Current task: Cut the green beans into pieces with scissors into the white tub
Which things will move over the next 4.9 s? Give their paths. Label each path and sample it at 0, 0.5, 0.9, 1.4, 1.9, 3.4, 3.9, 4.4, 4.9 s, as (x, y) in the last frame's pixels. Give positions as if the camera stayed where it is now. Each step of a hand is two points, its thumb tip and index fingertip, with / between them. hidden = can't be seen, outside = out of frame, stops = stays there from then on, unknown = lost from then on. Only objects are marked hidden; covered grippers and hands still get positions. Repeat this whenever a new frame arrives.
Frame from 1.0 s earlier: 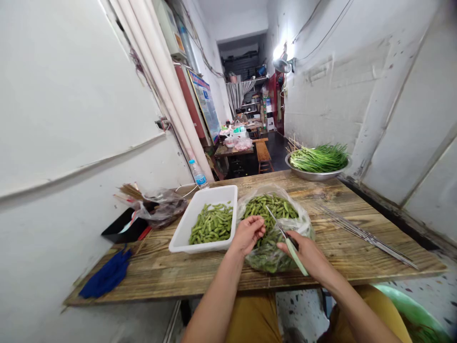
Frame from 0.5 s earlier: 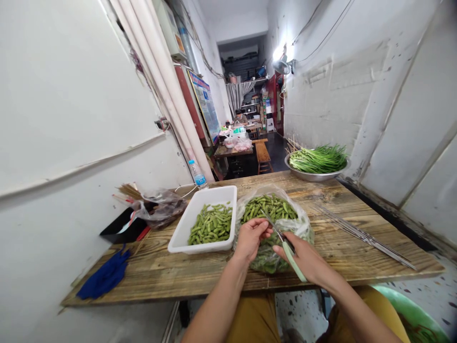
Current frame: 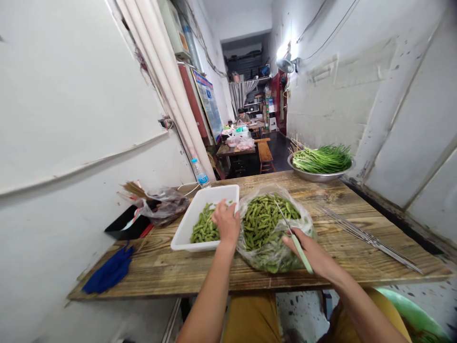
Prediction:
scissors with pale green handles: (293, 237) (291, 240) (288, 243) (288, 240) (289, 241) (292, 242) (292, 245) (292, 244) (287, 245)
green bean pod: hidden (266, 218) (268, 224) (262, 224) (268, 227) hidden hidden hidden hidden
left hand: (238, 211)/(239, 205) (267, 216)/(271, 216) (270, 223)/(273, 230) (266, 219)/(265, 221) (268, 219)/(265, 222) (260, 218)/(260, 213) (269, 232)/(270, 232) (264, 217)/(261, 219) (270, 220)/(267, 223)
right hand: (284, 239)/(285, 239) (283, 241)/(286, 242) (281, 247)/(284, 244) (281, 243)/(284, 245) (280, 242)/(282, 245) (281, 243)/(285, 250) (280, 248)/(284, 251) (280, 246)/(284, 250) (275, 247)/(283, 255)

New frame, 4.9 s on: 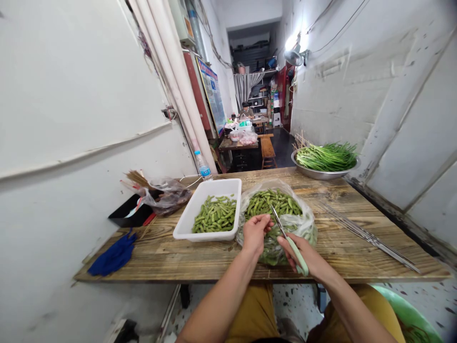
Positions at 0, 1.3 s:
left hand: (272, 215)/(269, 217) (270, 224)/(274, 226)

